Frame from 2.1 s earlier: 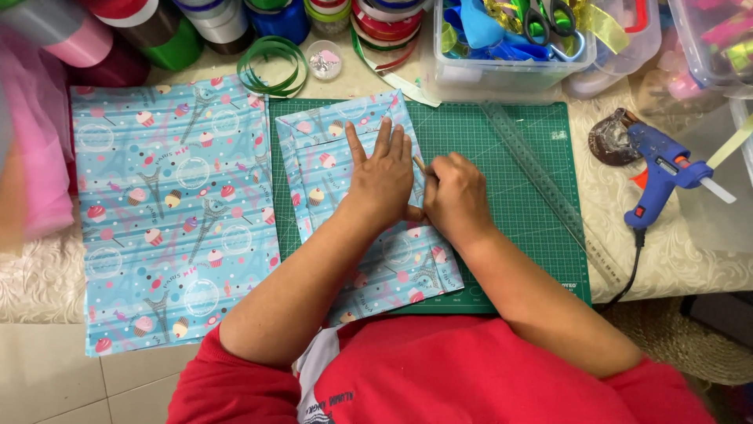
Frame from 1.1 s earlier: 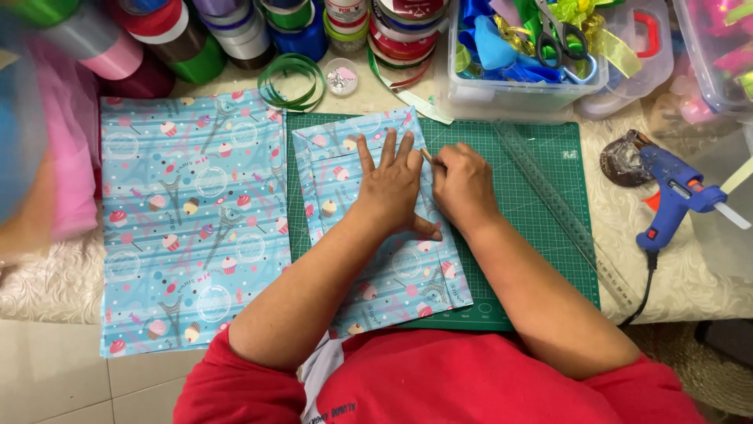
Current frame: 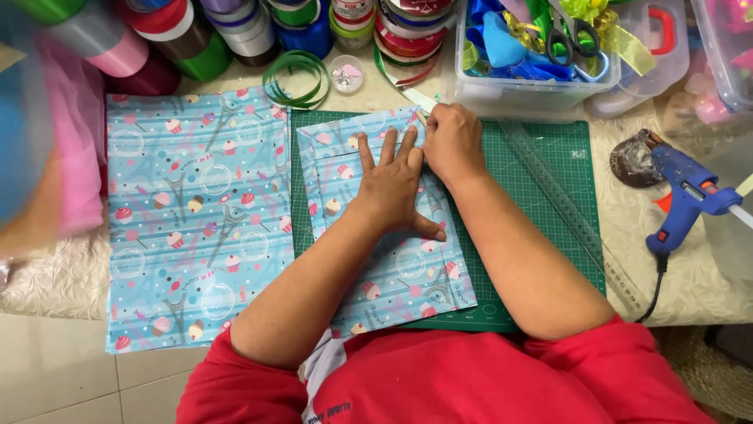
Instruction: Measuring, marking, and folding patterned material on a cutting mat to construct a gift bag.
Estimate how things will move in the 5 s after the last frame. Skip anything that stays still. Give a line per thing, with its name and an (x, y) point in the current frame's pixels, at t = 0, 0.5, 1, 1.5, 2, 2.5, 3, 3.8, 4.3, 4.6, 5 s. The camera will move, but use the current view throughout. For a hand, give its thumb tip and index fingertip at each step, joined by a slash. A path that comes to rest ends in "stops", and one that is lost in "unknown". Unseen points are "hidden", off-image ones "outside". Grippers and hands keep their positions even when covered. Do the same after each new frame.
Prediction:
folded blue patterned paper bag: (386, 223) (387, 224) (386, 231) (385, 230) (386, 231) (385, 230) (385, 228) (381, 227) (385, 224) (392, 229) (399, 233)
wooden pencil: (424, 119) (430, 118) (447, 130) (420, 122) (421, 115) (429, 144) (452, 217) (518, 312) (568, 173) (622, 184) (622, 184)
left hand: (444, 243)/(415, 167) (437, 204)/(415, 149) (429, 155)/(410, 115) (425, 159)/(420, 140) (436, 214)/(418, 143) (439, 238)/(418, 144) (441, 238)/(419, 146) (455, 266)/(424, 165) (458, 347)/(487, 312) (312, 267)/(346, 248) (318, 278)/(326, 278)
right hand: (433, 127)/(432, 128) (439, 124)/(438, 125) (448, 134)/(448, 134) (427, 124)/(426, 126) (434, 119)/(430, 123) (438, 146)/(438, 150) (462, 217)/(459, 220) (472, 324)/(488, 328) (569, 174)/(570, 171) (492, 224)/(468, 220) (457, 238)/(472, 248)

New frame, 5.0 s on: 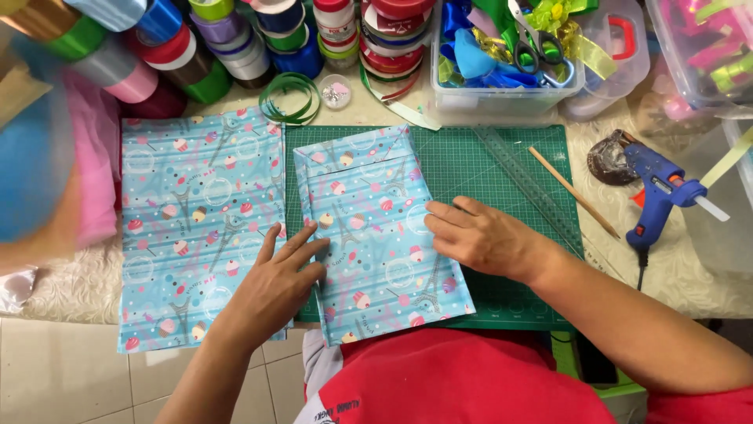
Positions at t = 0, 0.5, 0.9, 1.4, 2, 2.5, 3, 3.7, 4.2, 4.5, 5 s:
folded blue patterned paper bag: (382, 232) (434, 50) (452, 44) (457, 41) (453, 91) (436, 93) (443, 101) (409, 208) stops
left hand: (310, 278)/(317, 277) (264, 111)/(248, 94) outside outside outside outside (340, 12)/outside (344, 295)/(345, 299) (350, 302)/(351, 301) (359, 306)/(362, 299) (370, 309)/(385, 288)
right hand: (434, 234)/(450, 243) (576, 77)/(611, 53) (565, 19)/outside (566, 0)/outside outside/(567, 21) (571, 1)/(583, 13) (573, 1)/outside (486, 301)/(485, 297) (473, 295)/(474, 294) (467, 303)/(467, 292) (463, 305)/(450, 291)

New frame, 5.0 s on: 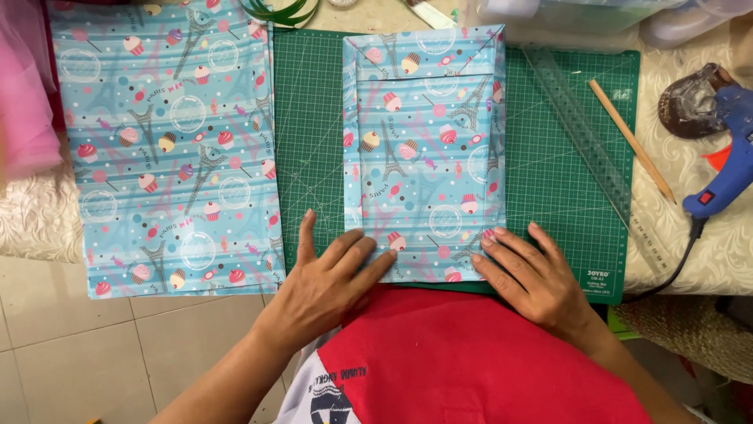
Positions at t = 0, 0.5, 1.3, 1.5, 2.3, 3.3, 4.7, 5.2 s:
folded blue patterned paper bag: (425, 155) (427, 152) (424, 156) (426, 158) (422, 152) (416, 145) (441, 149) (424, 170)
left hand: (375, 275)/(394, 251) (403, 275)/(423, 260) (368, 290)/(376, 274) (365, 292)/(373, 275) (371, 270)/(375, 261) (365, 257)/(355, 256) (337, 117)/(310, 83) (320, 229)/(315, 227)
right hand: (483, 276)/(470, 259) (480, 272)/(465, 254) (491, 271)/(476, 257) (493, 275)/(476, 260) (493, 272)/(487, 264) (492, 247)/(506, 246) (578, 106)/(586, 96) (541, 82)/(546, 70)

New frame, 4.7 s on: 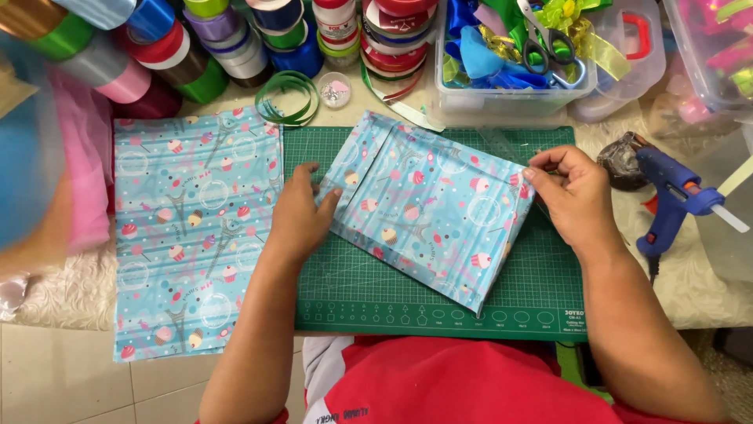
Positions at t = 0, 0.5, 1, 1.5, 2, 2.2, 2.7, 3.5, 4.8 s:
folded blue patterned paper bag: (424, 212) (409, 230) (383, 233) (387, 234) (389, 231) (391, 230) (381, 234) stops
left hand: (337, 192)/(315, 167) (325, 284)/(321, 283) (426, 257)/(422, 199) (452, 208)/(454, 168) (459, 197)/(458, 178) (471, 156)/(442, 174) (470, 169)/(458, 156) (453, 168)/(455, 161) (453, 171)/(454, 161)
right hand: (528, 172)/(533, 165) (496, 156)/(498, 147) (450, 158)/(450, 153) (491, 198)/(483, 167) (484, 282)/(524, 236) (483, 287)/(501, 259) (482, 283)/(482, 263) (479, 283)/(472, 263) (487, 299)/(479, 279)

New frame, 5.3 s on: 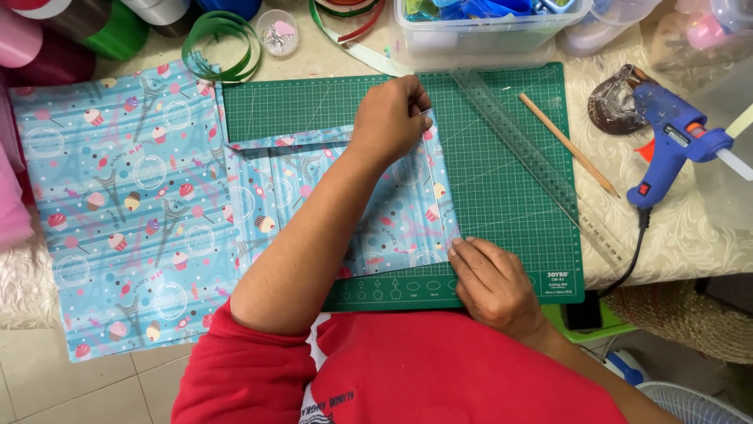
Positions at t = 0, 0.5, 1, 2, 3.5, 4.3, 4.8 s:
folded blue patterned paper bag: (341, 198) (344, 203) (344, 205) (344, 204) (318, 202) stops
wooden pencil: (569, 145) (569, 145) (569, 145) (569, 145) (442, 214) (490, 264) (484, 253)
left hand: (419, 124)/(424, 112) (423, 139)/(426, 142) (452, 246)/(430, 133) (448, 248)/(431, 134) (423, 267)/(424, 220) (413, 268)/(417, 199) (413, 272)/(416, 200)
right hand: (463, 269)/(450, 250) (459, 272)/(450, 256) (478, 274)/(460, 255) (456, 159)/(437, 134) (461, 225)/(444, 211) (436, 260)/(433, 264) (430, 243)/(428, 253)

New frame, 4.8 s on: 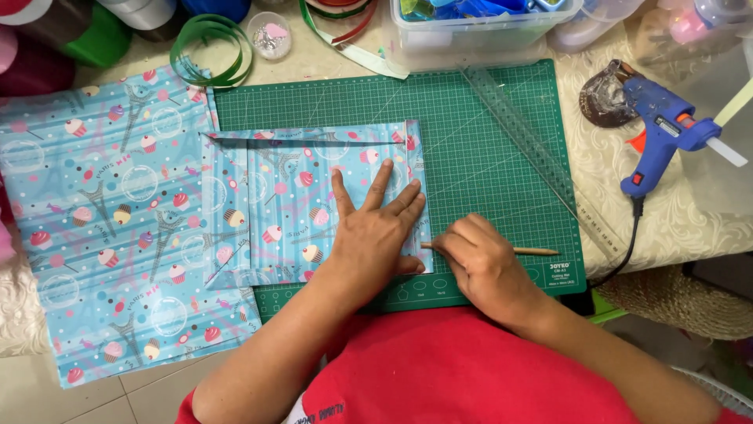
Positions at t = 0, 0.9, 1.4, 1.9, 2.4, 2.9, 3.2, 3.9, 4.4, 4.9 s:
wooden pencil: (491, 249) (491, 211) (491, 222) (478, 169) (468, 151) (470, 155) (421, 137) (497, 269) (491, 265) (497, 260)
left hand: (419, 271)/(419, 199) (420, 231)/(422, 146) (422, 234)/(410, 135) (422, 237)/(407, 137) (422, 239)/(409, 130) (424, 236)/(408, 129) (425, 237)/(408, 136) (422, 239)/(407, 139) (420, 238)/(407, 138) (417, 234)/(409, 138)
right hand: (436, 241)/(435, 251) (431, 196)/(434, 197) (430, 214)/(433, 217) (429, 148)/(430, 151) (423, 119)/(427, 127) (426, 121)/(428, 132) (429, 137)/(429, 139) (441, 267)/(452, 277) (429, 262)/(443, 272) (431, 260)/(447, 266)

